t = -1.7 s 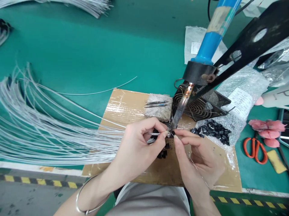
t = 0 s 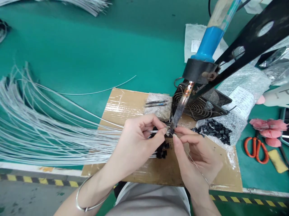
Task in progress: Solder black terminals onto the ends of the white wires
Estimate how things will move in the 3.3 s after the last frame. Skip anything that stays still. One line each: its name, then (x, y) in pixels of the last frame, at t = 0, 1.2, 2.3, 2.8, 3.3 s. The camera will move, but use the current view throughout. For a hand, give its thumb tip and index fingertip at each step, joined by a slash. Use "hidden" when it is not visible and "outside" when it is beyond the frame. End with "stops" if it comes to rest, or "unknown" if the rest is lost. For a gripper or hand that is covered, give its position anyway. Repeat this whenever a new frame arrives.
bundle of white wires with black terminals: (63, 140) (63, 140) (63, 140) (63, 140) (2, 192)
single white wire with black terminal: (86, 126) (104, 133) hidden hidden hidden
left hand: (167, 130)/(165, 134) (146, 146)/(150, 146) unknown
right hand: (174, 138)/(176, 142) outside unknown

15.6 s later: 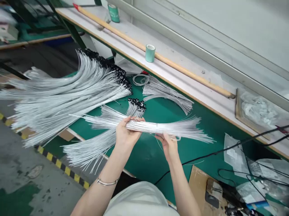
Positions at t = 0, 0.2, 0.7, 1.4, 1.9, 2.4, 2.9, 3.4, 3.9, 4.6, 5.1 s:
bundle of plain white wires: (147, 127) (152, 129) (112, 150) outside outside outside (62, 195) (55, 205) outside outside outside
clear plastic wrap strip: (162, 129) (166, 133) (137, 174) outside hidden hidden hidden hidden hidden outside outside
left hand: (132, 117)/(129, 119) (125, 119)/(123, 120) (52, 148)/(43, 155) outside outside outside outside outside outside outside (11, 172)/(39, 156)
right hand: (163, 132)/(158, 128) (162, 128)/(159, 127) (117, 162)/(120, 165) outside/(68, 193) outside outside outside outside outside outside (73, 211)/(86, 201)

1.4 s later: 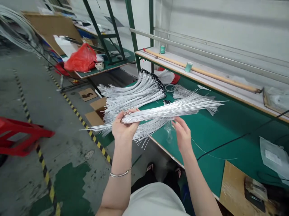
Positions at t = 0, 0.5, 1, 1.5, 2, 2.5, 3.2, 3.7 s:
bundle of plain white wires: (151, 113) (150, 122) (165, 123) (168, 120) (171, 118) (168, 121) stops
clear plastic wrap strip: (169, 128) (159, 142) (167, 149) (163, 147) (163, 135) (161, 142) (166, 140) (175, 126)
left hand: (124, 114)/(123, 112) (125, 120)/(122, 122) (130, 113)/(136, 111) (134, 109)/(139, 108) (136, 109)/(141, 108) (134, 112)/(139, 111) (139, 112)/(144, 112) (144, 112)/(148, 111)
right hand: (177, 123)/(171, 120) (156, 130)/(154, 133) (167, 133)/(163, 139) (167, 156)/(172, 165) (171, 127)/(166, 126) (166, 140)/(160, 142) (171, 133)/(171, 127) (175, 126)/(175, 128)

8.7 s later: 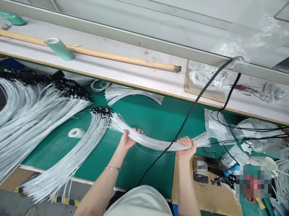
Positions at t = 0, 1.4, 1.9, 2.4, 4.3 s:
bundle of plain white wires: (156, 144) (150, 149) (151, 143) (151, 141) (165, 153)
left hand: (131, 125)/(136, 124) (142, 135)/(143, 136) (141, 135)/(141, 137) (140, 138)/(139, 141) (126, 157)/(123, 154)

